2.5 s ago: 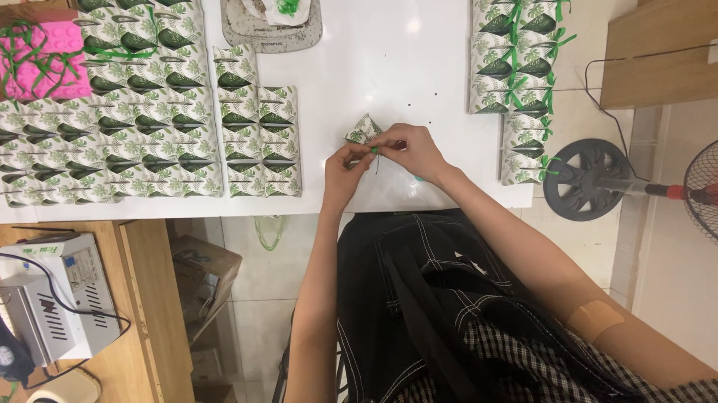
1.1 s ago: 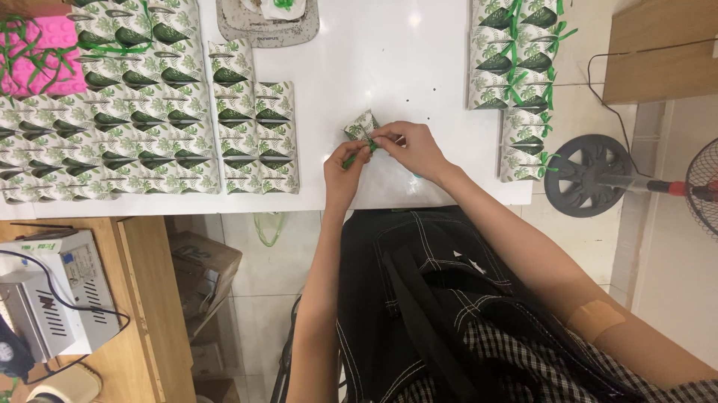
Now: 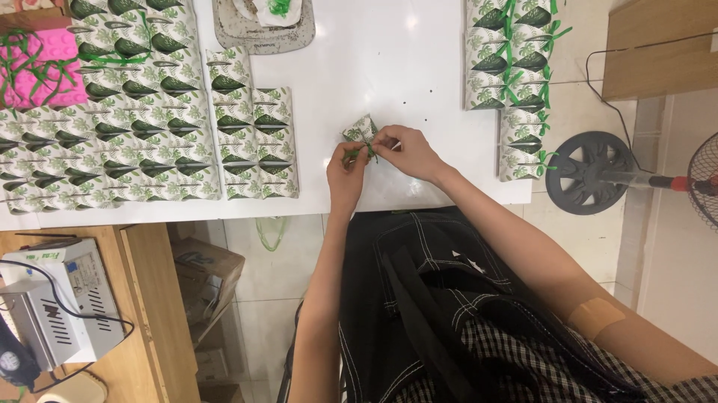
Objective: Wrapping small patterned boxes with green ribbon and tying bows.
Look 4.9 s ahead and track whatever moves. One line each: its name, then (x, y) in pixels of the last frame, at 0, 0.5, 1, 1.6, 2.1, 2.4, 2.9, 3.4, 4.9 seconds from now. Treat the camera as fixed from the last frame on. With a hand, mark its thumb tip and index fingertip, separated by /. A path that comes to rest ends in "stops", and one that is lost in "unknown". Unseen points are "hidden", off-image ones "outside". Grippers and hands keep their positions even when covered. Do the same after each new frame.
left hand: (365, 150)/(365, 146) (366, 148)/(365, 147) (366, 148)/(363, 149) (371, 156)/(367, 146) (367, 157)/(365, 153) (370, 163)/(369, 157) (379, 161)/(369, 154) (374, 158)/(369, 156) (373, 156)/(369, 152)

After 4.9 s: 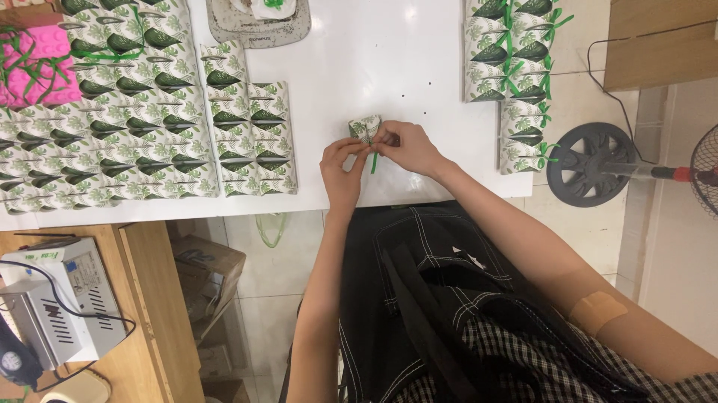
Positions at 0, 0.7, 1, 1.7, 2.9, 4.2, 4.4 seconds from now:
green ribbon: (372, 151) (375, 141) (377, 143) (375, 140) (372, 133) stops
left hand: (370, 153)/(367, 149) (364, 145)/(363, 142) (359, 145)/(359, 142) (353, 142)/(353, 143) (365, 139)/(359, 133) (369, 145)/(369, 148) (364, 149)/(366, 149)
right hand: (376, 147)/(377, 147) (385, 139)/(386, 138) (388, 140)/(389, 139) (391, 135)/(396, 136) (385, 137)/(375, 107) (373, 141)/(377, 139) (377, 143)/(378, 139)

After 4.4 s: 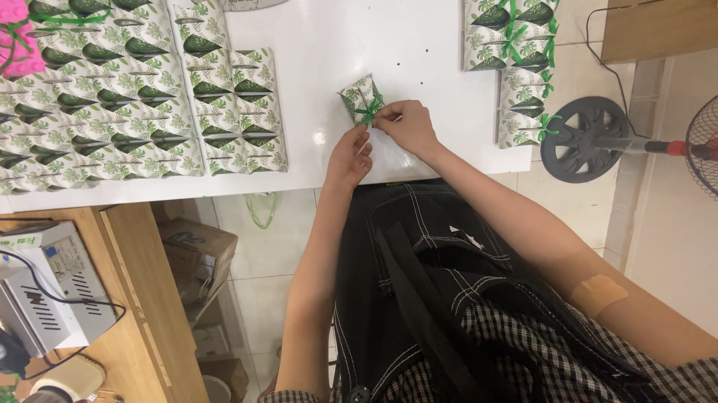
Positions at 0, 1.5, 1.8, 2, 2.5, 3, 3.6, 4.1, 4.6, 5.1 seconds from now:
small leaf-patterned gift box: (361, 98) (371, 101) (372, 99) stops
green ribbon: (369, 112) (378, 110) (379, 109) (381, 109) (381, 115) (379, 115) (381, 109) (384, 106) (377, 114) (378, 118)
left hand: (362, 129)/(363, 129) (372, 129)/(358, 82) (372, 127)/(358, 92) (370, 120)/(368, 110) (368, 110)/(367, 107) (386, 121)/(364, 84) (383, 114)/(377, 85) stops
right hand: (375, 122)/(376, 119) (388, 114)/(390, 113) (388, 117)/(391, 117) (387, 118)/(391, 119) (384, 124)/(390, 124) (388, 121)/(397, 122) (392, 125)/(394, 126) (379, 140)/(384, 144) (379, 128)/(377, 127) (376, 139)/(375, 141)

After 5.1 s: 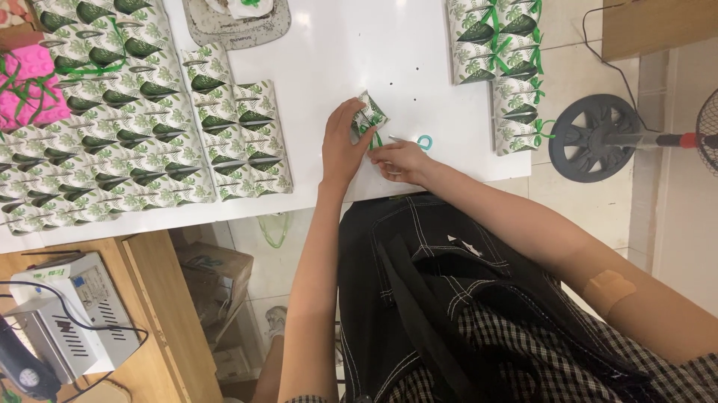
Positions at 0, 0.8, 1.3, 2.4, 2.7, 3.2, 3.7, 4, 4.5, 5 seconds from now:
small leaf-patterned gift box: (368, 115) (359, 115) (362, 111) (363, 116) (361, 122) (361, 118) (361, 118) (362, 119) (359, 92) (386, 25)
green ribbon: (372, 133) (368, 129) (372, 128) (368, 127) (367, 126) (364, 133) (371, 127) (373, 129) (365, 85) (399, 28)
left hand: (373, 130)/(362, 105) (362, 138)/(357, 118) (362, 132)/(360, 129) (354, 141)/(344, 116) (378, 144)/(345, 97) (372, 131)/(350, 100) (372, 138)/(345, 103) (375, 139)/(327, 108) (375, 92)/(345, 67) (402, 32)/outside
right hand: (371, 154)/(371, 155) (377, 129)/(371, 116) (381, 125)/(380, 118) (390, 128)/(386, 105) (367, 110)/(371, 98) (375, 128)/(376, 120) (382, 140)/(379, 133) (380, 137)/(381, 135) (380, 105)/(382, 102) (423, 67)/(423, 66)

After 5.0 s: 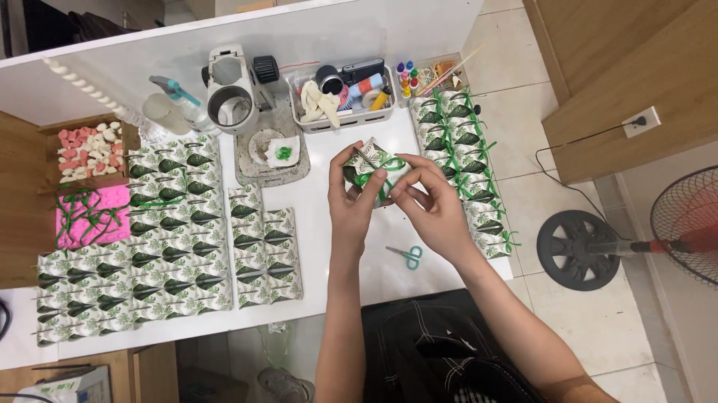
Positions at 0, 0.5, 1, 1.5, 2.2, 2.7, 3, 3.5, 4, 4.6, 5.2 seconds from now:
small leaf-patterned gift box: (371, 171) (366, 177) (362, 166) (357, 164) (355, 170) (351, 208) (354, 224) (353, 222) (350, 220) (353, 216) (359, 216)
green ribbon: (379, 172) (374, 182) (364, 166) (365, 168) (358, 176) (353, 213) (361, 228) (363, 227) (362, 226) (362, 228) (365, 222)
left hand: (381, 174)/(360, 146) (373, 181)/(352, 151) (367, 168)/(345, 147) (364, 167)/(334, 147) (359, 169)/(335, 148) (361, 211)/(347, 192) (367, 232)/(349, 213) (368, 238)/(338, 213) (361, 237)/(347, 226) (353, 230)/(351, 227) (366, 226)/(364, 203)
right hand: (396, 193)/(396, 193) (406, 182)/(404, 152) (377, 209)/(387, 205) (376, 198)/(372, 199) (374, 215)/(371, 212) (395, 227)/(394, 214) (394, 230)/(393, 219) (386, 231)/(383, 220) (370, 218)/(355, 214) (372, 223)/(367, 221) (370, 222)/(378, 220)

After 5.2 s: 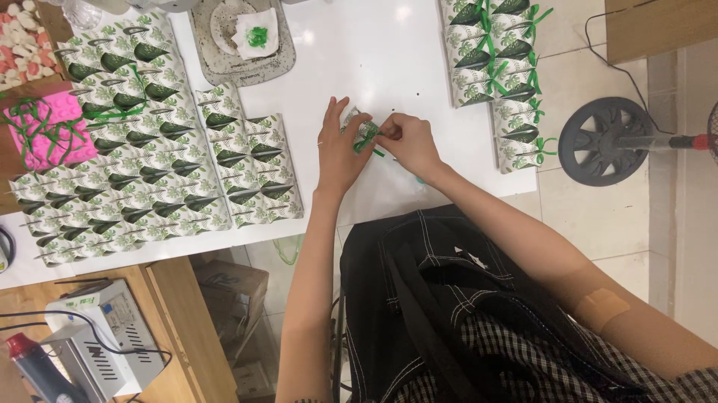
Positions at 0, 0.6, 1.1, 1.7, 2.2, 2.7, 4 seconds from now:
left hand: (369, 143)/(367, 115) (372, 150)/(358, 109) (371, 148)/(371, 113) (374, 147)/(377, 121) (373, 146)/(378, 134) (377, 142)/(376, 132) (366, 148)/(362, 131)
right hand: (375, 138)/(383, 135) (378, 148)/(383, 145) (372, 136)/(382, 138) (379, 142)/(384, 134) (379, 145)/(391, 134) (381, 145)/(398, 134) (384, 136)/(371, 126)

